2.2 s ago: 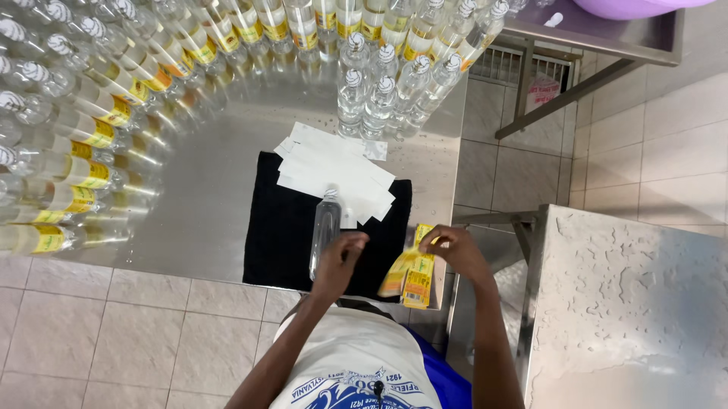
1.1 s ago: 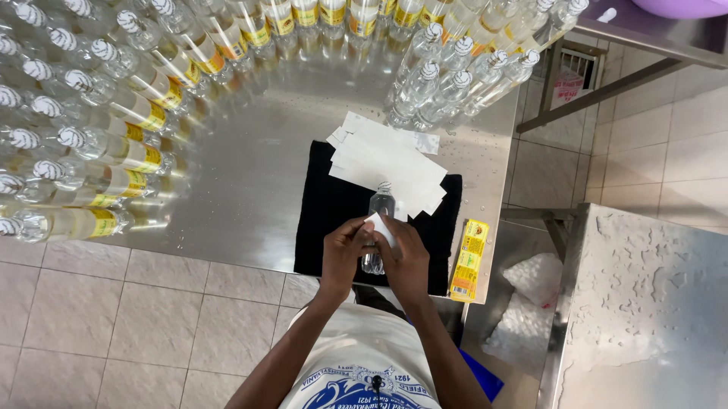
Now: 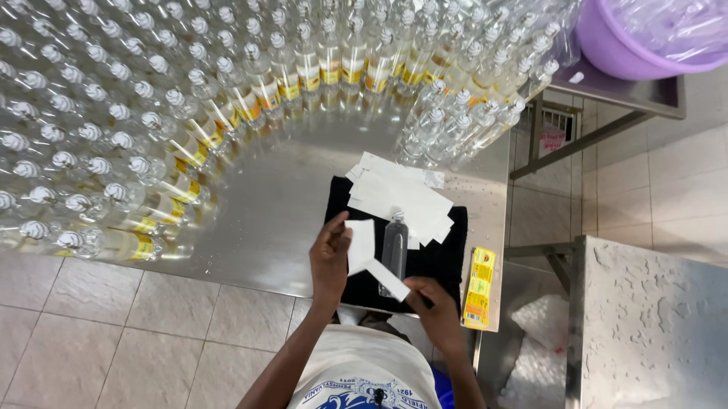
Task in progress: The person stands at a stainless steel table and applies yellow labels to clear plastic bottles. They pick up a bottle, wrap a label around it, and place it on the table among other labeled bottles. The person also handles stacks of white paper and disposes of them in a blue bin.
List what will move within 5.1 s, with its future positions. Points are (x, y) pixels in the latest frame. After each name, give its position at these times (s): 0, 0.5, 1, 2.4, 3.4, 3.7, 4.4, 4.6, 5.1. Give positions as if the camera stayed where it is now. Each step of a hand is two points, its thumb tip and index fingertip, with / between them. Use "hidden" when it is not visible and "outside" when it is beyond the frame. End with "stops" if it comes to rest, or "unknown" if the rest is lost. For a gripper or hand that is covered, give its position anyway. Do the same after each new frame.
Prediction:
yellow label: (361, 245) (369, 272) (405, 282) (408, 243) (393, 274) stops
white backing paper: (361, 245) (369, 272) (397, 268) hidden hidden hidden hidden hidden hidden
left hand: (350, 238)/(347, 220) (356, 268)/(365, 259) (395, 263)/(403, 263) (405, 252)/(402, 250) (385, 277)/(374, 278) stops
right hand: (411, 301)/(406, 290) (386, 269)/(390, 266) (403, 271)/(399, 267) (450, 285)/(446, 277) (416, 285)/(416, 292) (415, 285)/(415, 291) (414, 282)/(415, 291) stops

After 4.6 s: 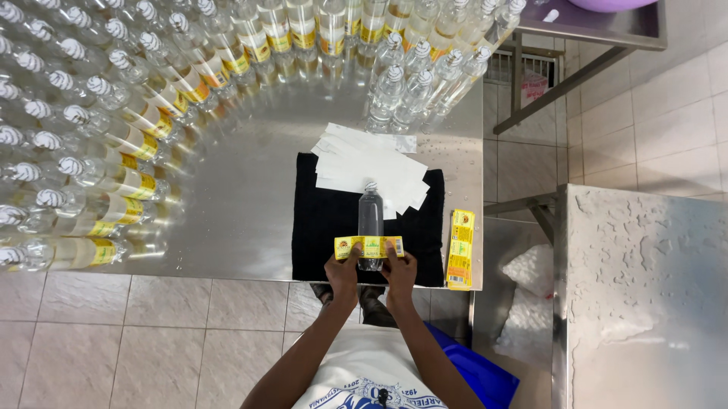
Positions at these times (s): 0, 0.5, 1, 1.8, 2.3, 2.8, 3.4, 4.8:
clear plastic bottle: (371, 226) (371, 226) (372, 227) (353, 215) (254, 247) (178, 259) (144, 260) hidden
yellow label: (370, 247) (370, 248) (370, 247) (374, 233) (288, 244) (204, 259) hidden hidden
left hand: (364, 247)/(357, 251) (362, 246)/(358, 251) (365, 247)/(357, 251) (351, 250)/(343, 233) (292, 253)/(273, 240) (218, 261)/(193, 257) (177, 246)/(167, 248) (211, 248)/(179, 260)
right hand: (388, 248)/(398, 258) (390, 248)/(396, 257) (391, 246)/(396, 255) (370, 249)/(395, 218) (306, 268)/(306, 238) (211, 271)/(186, 246) (180, 267)/(156, 241) (398, 108)/(439, 91)

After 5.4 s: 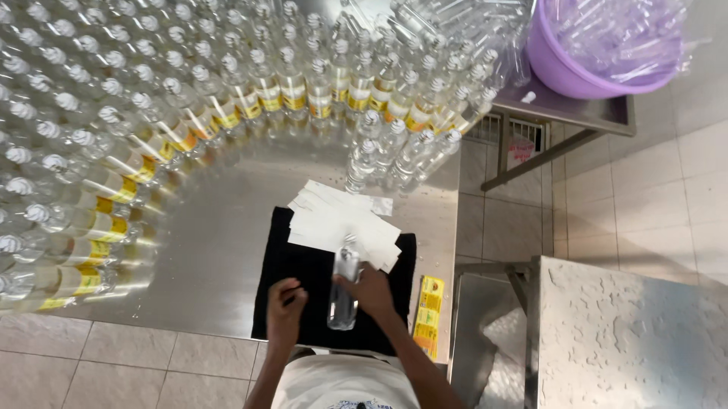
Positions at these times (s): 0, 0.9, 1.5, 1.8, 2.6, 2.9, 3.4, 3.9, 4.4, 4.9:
yellow label: (429, 312) (428, 315) (347, 314) (326, 299) (290, 298) (302, 306) (302, 280) (315, 308) (368, 284) (393, 287)
white backing paper: hidden hidden (347, 311) (328, 296) (295, 296) (307, 304) (305, 278) (317, 305) (356, 292) (373, 276)
left hand: (305, 296)/(296, 286) (341, 308)/(333, 288) (350, 293)/(351, 288) (313, 285)/(316, 289) (285, 287)/(296, 282) (297, 291)/(304, 280) (275, 272)/(277, 259) (317, 289)/(312, 267) (364, 315)/(360, 286) (364, 278)/(375, 287)
right hand: (336, 282)/(355, 281) (440, 299)/(441, 299) (389, 280)/(383, 277) (321, 299)/(331, 272) (295, 296)/(296, 280) (307, 289)/(307, 282) (350, 319)/(348, 318) (338, 289)/(338, 293) (367, 302)/(361, 294) (407, 300)/(404, 297)

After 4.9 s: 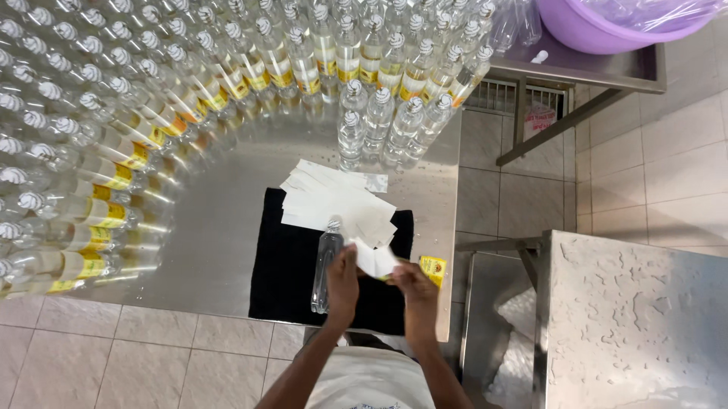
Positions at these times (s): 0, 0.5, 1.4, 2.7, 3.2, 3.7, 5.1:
clear plastic bottle: (326, 267) (326, 267) (326, 267) (326, 267) (330, 261) (259, 257) (101, 197)
yellow label: (381, 265) (498, 255) (314, 273) (326, 288) (330, 284) (289, 273) (108, 206)
white backing paper: (364, 254) (342, 204) hidden hidden hidden hidden hidden
left hand: (355, 257)/(367, 265) (342, 186)/(322, 180) (303, 284)/(306, 278) (318, 292)/(311, 287) (316, 289)/(304, 279) (287, 290)/(283, 266) (173, 256)/(128, 255)
right hand: (396, 277)/(394, 275) (511, 276)/(510, 276) (337, 298)/(329, 296) (338, 299)/(340, 309) (319, 301)/(346, 293) (277, 310)/(319, 266) (105, 213)/(98, 173)

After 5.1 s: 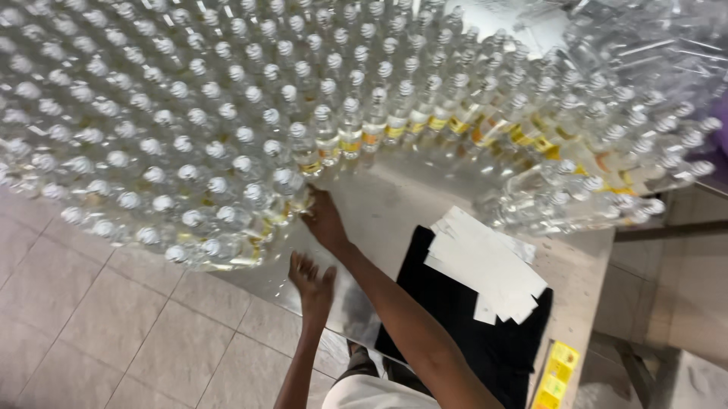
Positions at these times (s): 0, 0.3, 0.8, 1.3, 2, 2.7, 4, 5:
clear plastic bottle: (526, 210) (526, 210) (547, 241) (480, 334) (481, 334) (470, 330) stops
yellow label: (554, 379) (554, 379) (554, 379) (554, 379) (555, 381) (509, 343) (496, 371) (470, 320)
white backing paper: hidden hidden hidden hidden hidden hidden (504, 378) (477, 326)
left hand: (336, 268)/(291, 252) (339, 312)/(312, 291) (403, 312)/(389, 286) (459, 345)/(458, 322) (497, 365)/(497, 348) (519, 364)/(518, 345) (498, 352)/(500, 343) (467, 331)/(467, 321)
right hand: (295, 211)/(304, 174) (466, 228)/(489, 225) (518, 252)/(545, 255) (486, 326)/(498, 322) (577, 371)/(576, 371) (504, 371)/(515, 347) (501, 368)/(508, 345) (504, 375)/(500, 376)

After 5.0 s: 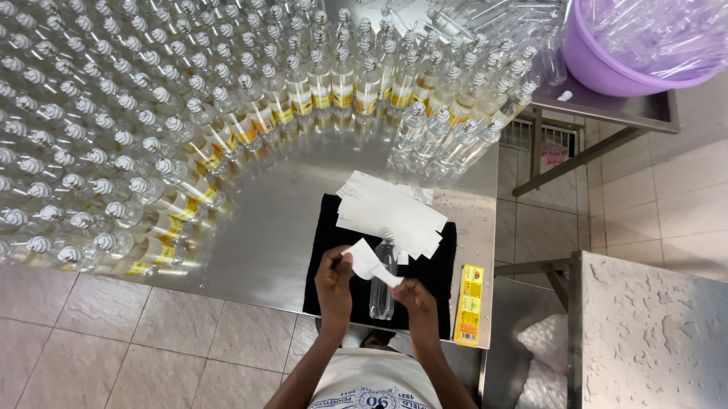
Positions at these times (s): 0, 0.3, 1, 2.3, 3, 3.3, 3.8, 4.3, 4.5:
yellow label: (364, 259) (365, 291) (402, 263) (443, 258) (384, 280) (382, 294) (382, 297) (381, 295) (387, 297)
white backing paper: (364, 259) (365, 291) (390, 269) hidden hidden hidden hidden hidden hidden
left hand: (349, 263)/(352, 256) (363, 268)/(358, 249) (401, 281)/(409, 263) (431, 291)/(426, 262) (373, 284)/(374, 283) (370, 294)/(363, 297) (370, 300)/(360, 297) (371, 298)/(369, 304) (369, 301)/(352, 287)
right hand: (398, 297)/(396, 299) (408, 275)/(405, 267) (401, 279)/(398, 278) (463, 270)/(460, 268) (403, 294)/(402, 295) (398, 302)/(401, 305) (398, 305)/(400, 306) (380, 306)/(397, 304) (380, 308)/(399, 304)

